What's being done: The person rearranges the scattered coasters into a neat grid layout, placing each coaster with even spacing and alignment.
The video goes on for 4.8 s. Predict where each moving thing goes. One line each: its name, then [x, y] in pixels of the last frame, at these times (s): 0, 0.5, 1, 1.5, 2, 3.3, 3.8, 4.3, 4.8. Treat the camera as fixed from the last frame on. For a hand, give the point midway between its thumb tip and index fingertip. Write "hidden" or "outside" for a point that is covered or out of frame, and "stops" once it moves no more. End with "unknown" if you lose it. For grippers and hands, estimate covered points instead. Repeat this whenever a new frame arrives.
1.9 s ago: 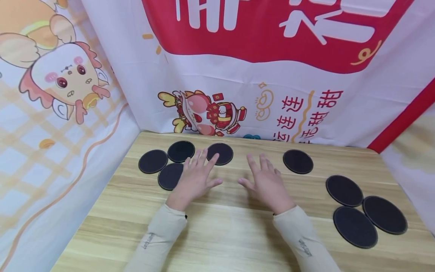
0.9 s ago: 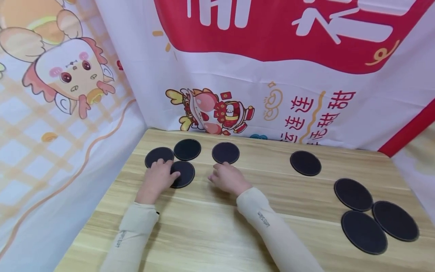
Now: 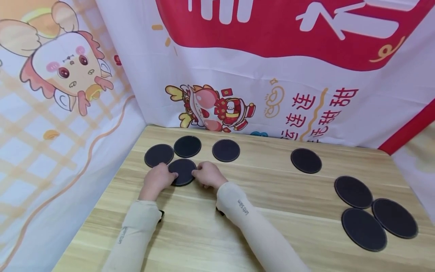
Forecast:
round black coaster: [182, 172] [192, 170] [210, 176] [218, 188] [217, 196] [218, 183] stops
left hand: [169, 172] [179, 172] [196, 178] [204, 187] [204, 189] [205, 175] [205, 173] [215, 147] [222, 147]
right hand: [191, 174] [203, 169] [217, 171] [225, 181] [225, 188] [225, 177] [225, 176] [243, 158] [238, 152]

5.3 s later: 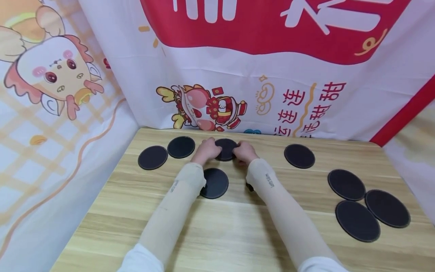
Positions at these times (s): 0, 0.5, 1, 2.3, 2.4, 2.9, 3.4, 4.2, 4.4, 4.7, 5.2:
round black coaster: [226, 149] [226, 145] [229, 144] [233, 151] [234, 152] [236, 156] [238, 158] [242, 164] [243, 167] [244, 171] [245, 176]
left hand: [214, 143] [214, 145] [216, 141] [220, 148] [220, 149] [223, 152] [224, 154] [229, 159] [229, 160] [231, 164] [233, 171]
right hand: [232, 149] [234, 145] [236, 140] [242, 149] [242, 150] [244, 153] [246, 155] [249, 158] [249, 160] [250, 165] [251, 170]

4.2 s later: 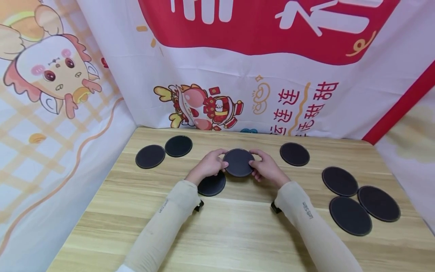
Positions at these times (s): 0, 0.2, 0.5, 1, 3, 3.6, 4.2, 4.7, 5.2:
round black coaster: [239, 162] [239, 165] [241, 169] [242, 174] [243, 185] stops
round black coaster: [294, 154] [294, 154] [294, 154] [294, 154] [295, 154] [288, 155] [284, 157] [283, 154] [284, 154]
left hand: [226, 157] [226, 158] [228, 162] [230, 169] [235, 166] [268, 152] stops
right hand: [246, 156] [246, 159] [247, 163] [248, 168] [286, 160] [294, 162] [291, 159] [292, 154] [293, 152]

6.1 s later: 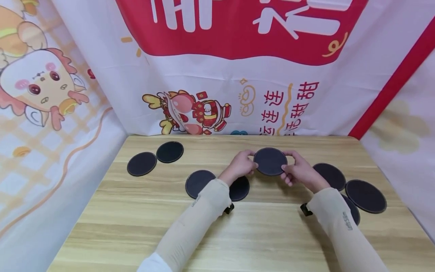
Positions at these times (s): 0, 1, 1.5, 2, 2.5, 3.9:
round black coaster: [270, 161] [269, 172] [267, 176] [267, 181] [268, 185] [266, 187]
left hand: [254, 159] [253, 171] [253, 178] [252, 182] stops
right hand: [279, 159] [277, 169] [275, 174] [275, 179] [275, 182] [272, 184]

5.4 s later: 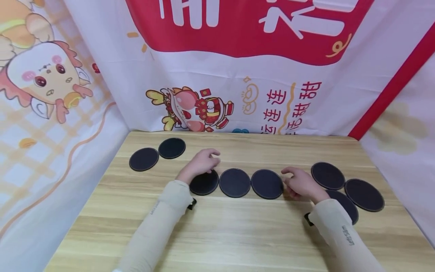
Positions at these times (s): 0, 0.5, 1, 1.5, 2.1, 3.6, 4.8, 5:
round black coaster: [144, 159] [144, 159] [144, 159] [144, 168] [163, 161] [252, 167] [295, 178] [298, 178]
left hand: [217, 157] [167, 147] [142, 153] [138, 161] [150, 154] [236, 159] [278, 171] [280, 172]
right hand: [277, 175] [247, 162] [194, 159] [172, 167] [177, 160] [261, 163] [304, 174] [306, 174]

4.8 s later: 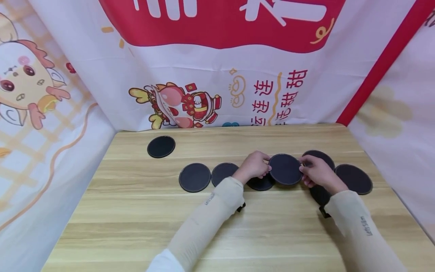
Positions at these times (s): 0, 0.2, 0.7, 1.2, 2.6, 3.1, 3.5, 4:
round black coaster: [285, 169] [288, 169] [288, 168] [290, 171] [294, 177] stops
left hand: [268, 163] [271, 164] [272, 163] [275, 165] [276, 170] stops
right hand: [294, 164] [297, 164] [299, 163] [300, 165] [302, 172] stops

